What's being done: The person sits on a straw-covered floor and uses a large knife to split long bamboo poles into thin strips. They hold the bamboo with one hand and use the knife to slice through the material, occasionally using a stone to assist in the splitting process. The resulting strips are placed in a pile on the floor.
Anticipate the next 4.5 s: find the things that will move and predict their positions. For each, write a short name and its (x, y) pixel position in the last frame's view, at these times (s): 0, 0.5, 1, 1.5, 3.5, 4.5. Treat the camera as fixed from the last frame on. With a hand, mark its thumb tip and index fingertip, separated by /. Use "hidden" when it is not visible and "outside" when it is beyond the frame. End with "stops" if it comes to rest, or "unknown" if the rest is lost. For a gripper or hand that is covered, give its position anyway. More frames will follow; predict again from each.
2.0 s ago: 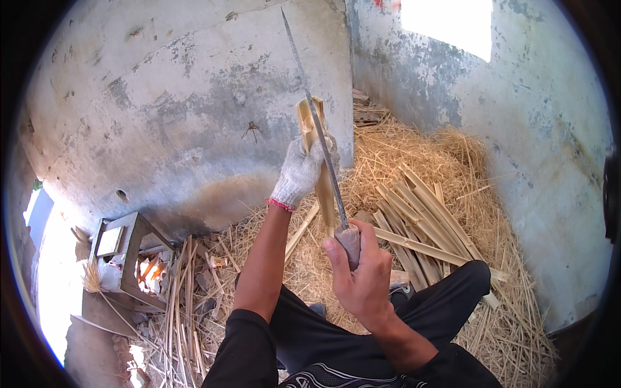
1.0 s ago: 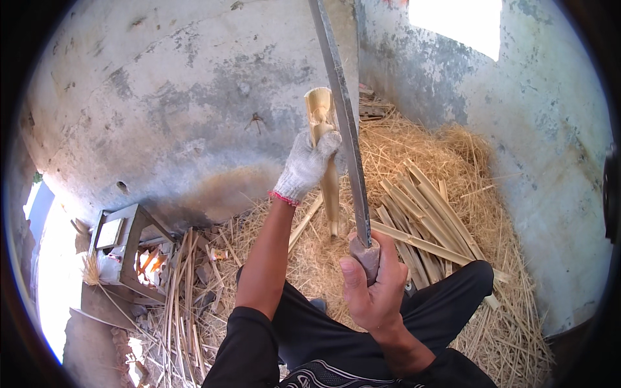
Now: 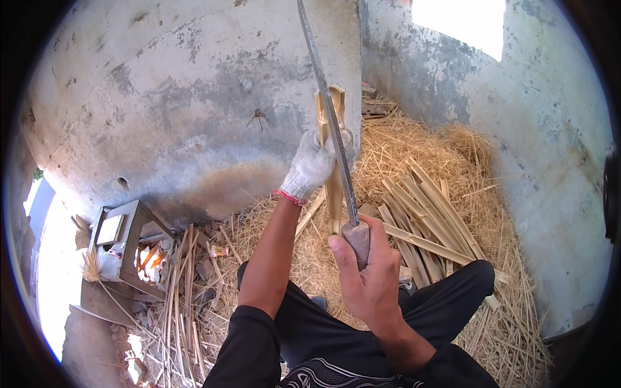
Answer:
large knife with wooden handle: (335, 136) (375, 132) (334, 124) (314, 140) (336, 131) (398, 149)
flat stone: (404, 274) (404, 274) (404, 274) (404, 274) outside (424, 14)
wide split bamboo piece: (332, 167) (331, 164) (334, 161) (335, 157) (351, 158) (383, 166)
left hand: (342, 133)/(346, 144) (339, 130)/(341, 141) (344, 136)/(342, 140) (325, 258)/(305, 222) (322, 241)/(317, 225) (382, 265)/(355, 228)
right hand: (330, 241)/(351, 220) (339, 254)/(360, 227) (323, 230)/(346, 209) (317, 227)/(317, 203) unknown

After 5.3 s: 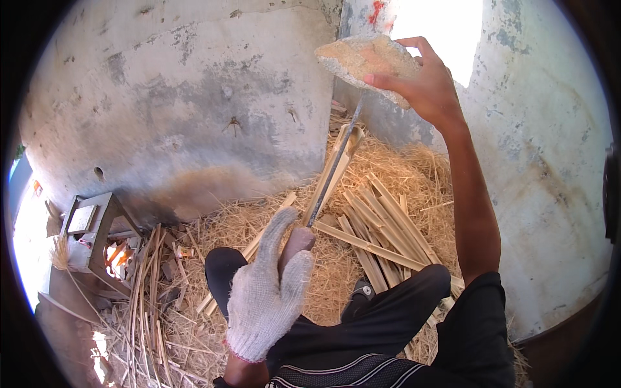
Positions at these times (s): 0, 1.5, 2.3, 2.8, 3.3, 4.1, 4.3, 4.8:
large knife with wooden handle: (328, 178) (292, 180) (319, 193) (360, 240) (286, 143) (309, 119) (315, 118) (313, 125)
flat stone: (369, 65) (447, 20) (451, 20) (371, 142) (494, 122) (436, 52) (381, 64) (382, 77)
wide split bamboo piece: (336, 170) (300, 174) (307, 186) (344, 209) (320, 165) (335, 156) stops
left hand: (303, 253)/(283, 221) (277, 261)/(263, 236) (299, 279)/(287, 259) (333, 299)/(320, 275) (227, 179)/(218, 164) (259, 140)/(246, 145) (279, 141)/(267, 140) (279, 152)/(266, 147)
right hand: (368, 79)/(399, 43) (399, 2)/outside (447, 1)/outside (384, 137)/(399, 108) (502, 129)/(496, 119) (416, 48)/(440, 34) (372, 73)/(406, 53) (375, 77)/(405, 55)

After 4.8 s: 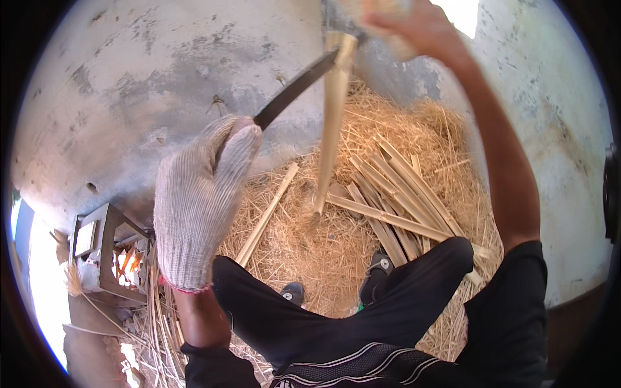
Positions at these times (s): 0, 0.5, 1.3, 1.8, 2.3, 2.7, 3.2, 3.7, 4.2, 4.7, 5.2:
large knife with wooden handle: (295, 88) (296, 104) (308, 154) (311, 172) (337, 207) (315, 194) (297, 191) (297, 213) (295, 212) (301, 213) (308, 220)
flat stone: (380, 19) (410, 25) (456, 39) (397, 82) (358, 144) (402, 69) (347, 147) (363, 127) (371, 119) (332, 174) (329, 147)
wide split bamboo piece: (332, 126) (330, 121) (336, 129) (342, 127) (395, 180) (354, 126) (313, 121) (329, 150) (307, 159) (309, 162) (322, 162)
narrow bamboo strip: hidden hidden (326, 107) (328, 109) (390, 160) (335, 115) (294, 118) (313, 146) (292, 156) (296, 160) (307, 152)
left hand: (252, 134)/(238, 129) (254, 164)/(239, 158) (278, 204)/(263, 203) (294, 215)/(282, 222) (315, 241)/(297, 242) (305, 221)/(291, 237) (292, 209)/(284, 233) (289, 231)/(273, 259) (287, 239)/(279, 263) (299, 239)/(291, 248) (308, 249)/(303, 266)
right hand: (372, 18)/outside outside (452, 35)/(462, 32) (377, 85)/(403, 69) (365, 131)/(363, 113) (399, 65)/(413, 49) (349, 143)/(356, 127) (367, 118)/(381, 98) (379, 116)/(392, 97) (330, 176)/(336, 153) (326, 149)/(329, 130)

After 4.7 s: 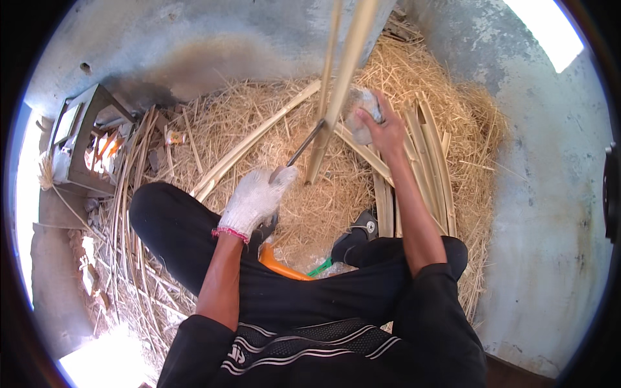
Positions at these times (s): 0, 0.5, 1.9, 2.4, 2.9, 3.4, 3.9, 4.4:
large knife with wooden handle: (307, 143) (316, 154) (332, 166) (319, 169) (326, 166) (328, 176) (320, 173) (322, 173)
flat stone: (361, 113) (371, 80) (398, 70) (382, 63) (341, 107) (334, 118) (390, 67) (342, 141)
wide split bamboo piece: (341, 87) (343, 93) (318, 109) (286, 107) (333, 87) (333, 123) (320, 106) (350, 93)
narrow bamboo strip: (326, 78) (344, 74) (358, 80) (334, 77) (354, 58) (362, 87) (347, 78) (365, 71)
left hand: (293, 174)/(280, 178) (299, 188)/(286, 203) (309, 198)/(300, 227) (302, 195)/(293, 228) (317, 210)/(298, 211) (324, 211)/(311, 221) (305, 197)/(302, 218) (308, 194)/(297, 225)
right hand: (358, 114)/(376, 91) (367, 81)/(379, 62) (394, 83)/(399, 72) (371, 73)/(371, 61) (348, 111)/(355, 102) (350, 118)/(354, 97) (398, 70)/(408, 58) (349, 136)/(353, 129)

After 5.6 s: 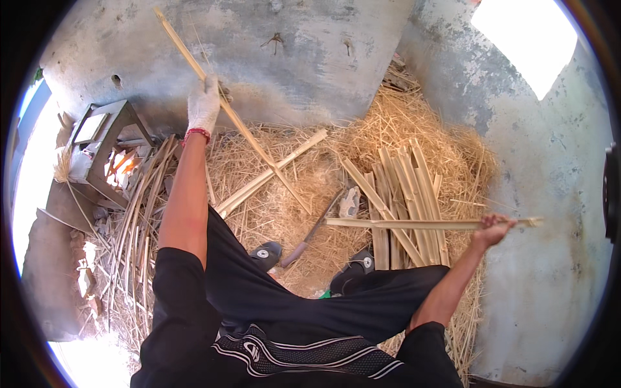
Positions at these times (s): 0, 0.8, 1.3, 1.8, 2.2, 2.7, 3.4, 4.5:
wide split bamboo piece: (432, 224) (338, 192) (263, 173) stops
narrow bamboo strip: (243, 128) (192, 77) (205, 153) (247, 183) (259, 203) (250, 194) stops
left hand: (219, 71)/(226, 81) (97, 93)/(104, 82) (135, 176)/(139, 166) (186, 209)/(189, 201) (223, 227)/(228, 224) (217, 212)/(222, 211) (224, 219)/(231, 222) (214, 190)/(212, 186)
right hand: (517, 221)/(504, 219) (448, 161)/(437, 157) (313, 197)/(310, 202) (306, 243)/(309, 250) (317, 264)/(322, 269) (314, 265)/(318, 270) (325, 258)/(324, 257) (324, 265)/(321, 263)

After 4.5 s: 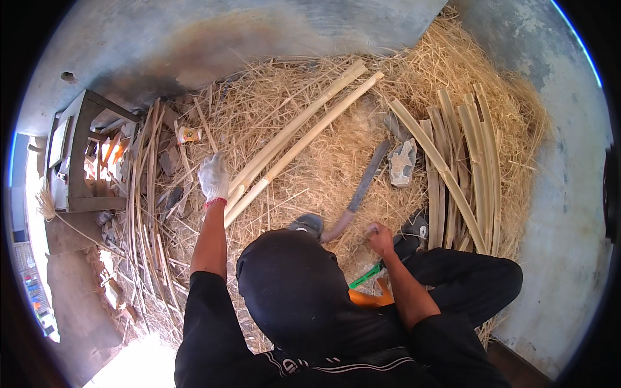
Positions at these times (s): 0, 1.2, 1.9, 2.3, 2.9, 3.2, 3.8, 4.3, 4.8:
large knife with wooden handle: (361, 191) (361, 191) (361, 191) (357, 188) (386, 190) (447, 203) (554, 242) hidden hidden
narrow bamboo strip: (272, 155) (294, 125) (348, 152) (348, 152) (348, 152) (348, 152) (348, 152) hidden hidden
half-round bamboo length: (451, 182) (455, 182) (457, 69) (301, 6) outside (352, 11) (585, 242) hidden hidden
left hand: (224, 161)/(221, 155) (266, 172)/(256, 156) unknown
right hand: (372, 231)/(368, 228) (440, 186)/(453, 184) (409, 97)/(415, 86) (341, 209)/(354, 215) (372, 210)/(371, 211) (431, 231)/(432, 234) (498, 310)/(503, 288) unknown

